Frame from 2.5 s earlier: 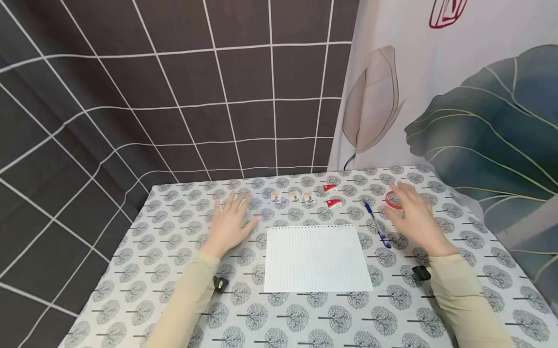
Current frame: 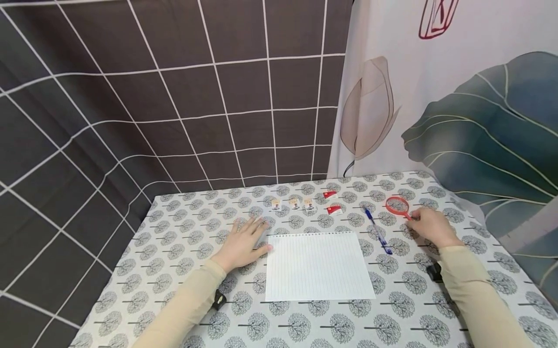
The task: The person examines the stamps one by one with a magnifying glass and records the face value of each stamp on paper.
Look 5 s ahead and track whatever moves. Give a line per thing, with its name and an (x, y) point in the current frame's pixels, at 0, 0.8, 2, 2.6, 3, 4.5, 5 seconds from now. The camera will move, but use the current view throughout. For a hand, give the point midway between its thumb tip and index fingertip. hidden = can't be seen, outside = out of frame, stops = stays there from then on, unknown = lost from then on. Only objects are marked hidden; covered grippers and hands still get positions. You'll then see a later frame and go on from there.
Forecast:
red magnifying glass: (399, 207) (391, 201) (316, 189) (287, 202) (281, 208) (278, 214) (282, 207)
left hand: (273, 235) (274, 216) (281, 211) stops
right hand: (416, 222) (407, 220) (334, 203) (305, 213) (298, 218) (296, 224) (299, 217)

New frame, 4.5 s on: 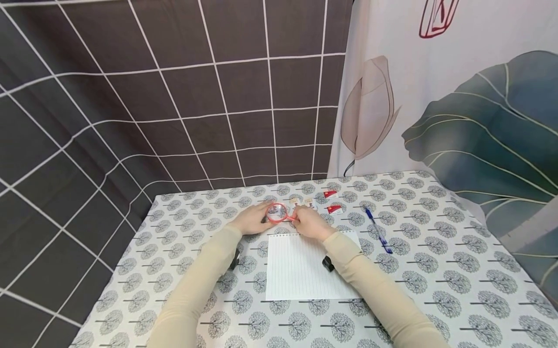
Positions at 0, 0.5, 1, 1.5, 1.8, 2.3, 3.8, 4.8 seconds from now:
red magnifying glass: (279, 214) (283, 206) (306, 194) (343, 185) (364, 184) (388, 188) hidden (397, 205)
right hand: (296, 223) (299, 216) (323, 207) (359, 200) (380, 199) (404, 204) unknown

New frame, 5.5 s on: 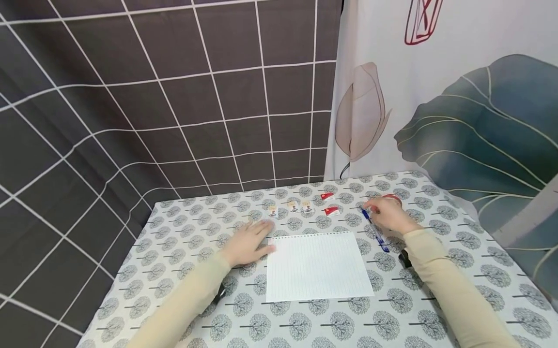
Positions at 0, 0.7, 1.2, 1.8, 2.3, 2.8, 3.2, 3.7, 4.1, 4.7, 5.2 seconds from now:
blue pen: (375, 230) (371, 233) (355, 225) (351, 210) (349, 203) (343, 191) (328, 186) (323, 191) (319, 206) (308, 216) (304, 219)
white lined paper sheet: (316, 266) (317, 267) (320, 262) (321, 262) (323, 260) (331, 249) stops
left hand: (278, 237) (284, 260) (290, 254) (289, 264) (289, 267) (298, 256) (296, 251) stops
right hand: (372, 212) (369, 217) (370, 217) (372, 217) (371, 215) (361, 209) (339, 206) (320, 208) (310, 217) (301, 226) (297, 229)

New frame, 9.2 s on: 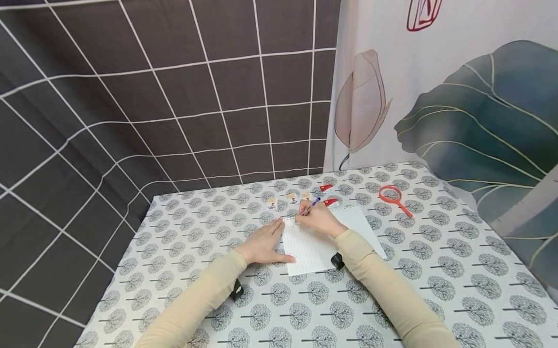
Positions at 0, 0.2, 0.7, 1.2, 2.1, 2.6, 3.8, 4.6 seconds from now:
blue pen: (310, 208) (310, 208) (309, 208) (310, 208) (311, 208) (311, 207) (319, 201) (356, 186)
right hand: (303, 219) (302, 219) (303, 220) (303, 219) (304, 220) (304, 219) (312, 210) (345, 189)

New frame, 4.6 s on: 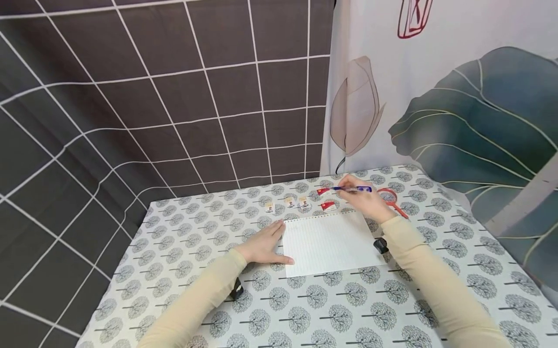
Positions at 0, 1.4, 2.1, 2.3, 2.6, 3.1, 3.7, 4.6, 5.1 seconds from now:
blue pen: (352, 189) (381, 210) (375, 228) (377, 230) (381, 231) (379, 229) stops
left hand: (292, 243) (293, 244) (293, 243) (293, 243) (293, 243) (292, 241) (294, 219) stops
right hand: (342, 192) (374, 205) (374, 212) (374, 213) (375, 215) (376, 212) (403, 202) (408, 215) (406, 208)

